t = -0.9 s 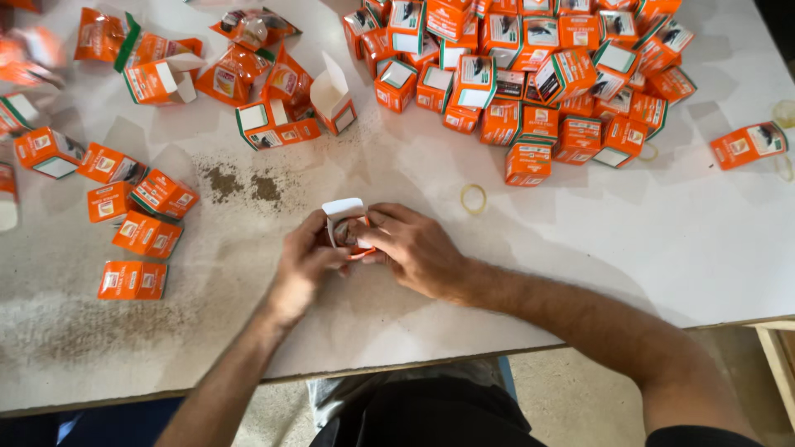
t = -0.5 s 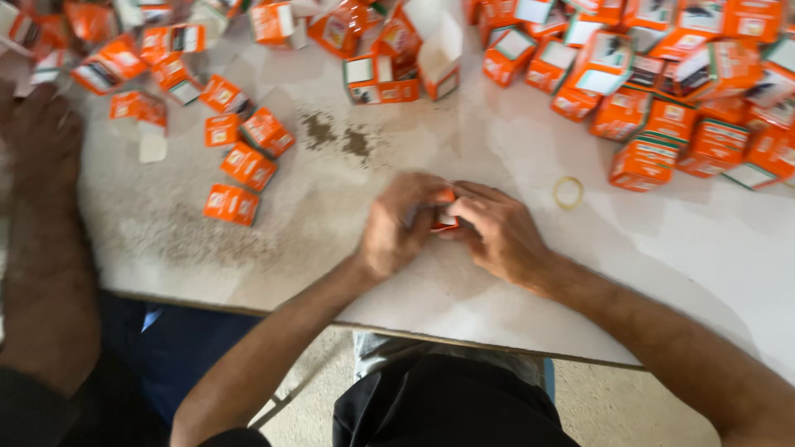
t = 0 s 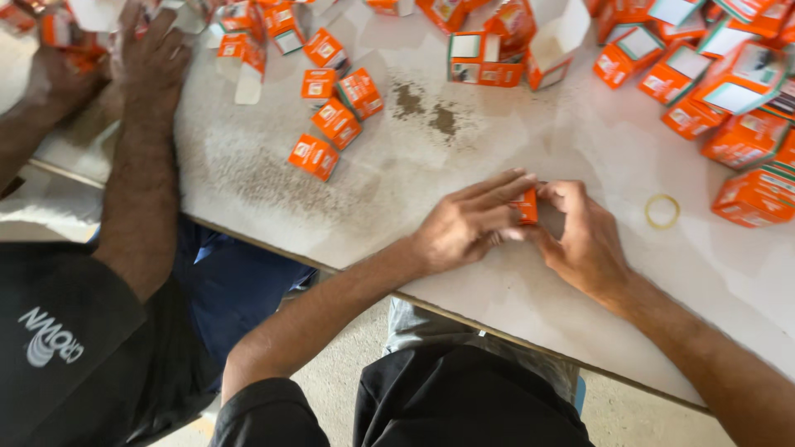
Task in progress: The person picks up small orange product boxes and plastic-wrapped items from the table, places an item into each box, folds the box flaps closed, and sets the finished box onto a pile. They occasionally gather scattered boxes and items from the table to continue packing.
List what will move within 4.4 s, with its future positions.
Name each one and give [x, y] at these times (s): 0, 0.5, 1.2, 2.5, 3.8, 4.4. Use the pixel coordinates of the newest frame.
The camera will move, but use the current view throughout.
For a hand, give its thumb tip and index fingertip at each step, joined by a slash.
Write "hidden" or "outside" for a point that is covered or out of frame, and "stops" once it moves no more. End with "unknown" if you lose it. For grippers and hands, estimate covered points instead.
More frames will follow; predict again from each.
small orange product box: [525, 206] [413, 157] [387, 124] hidden hidden hidden
bunch of closed orange boxes: [335, 117] [335, 117] [363, 119] hidden hidden hidden
open orange box with white flap: [551, 56] [551, 56] [551, 56] [563, 78] [550, 167] [541, 178]
orange plastic-wrapped item: [511, 22] [511, 22] [511, 22] [511, 22] [494, 134] [538, 182]
left hand: [518, 232]/[516, 217] [394, 169]/[333, 103] [389, 175]/[341, 82] [578, 119]/[588, 65] [479, 158]/[510, 131] [540, 193]/[545, 172]
right hand: [521, 226]/[549, 191] [419, 188]/[373, 97] [401, 169]/[353, 98] unknown

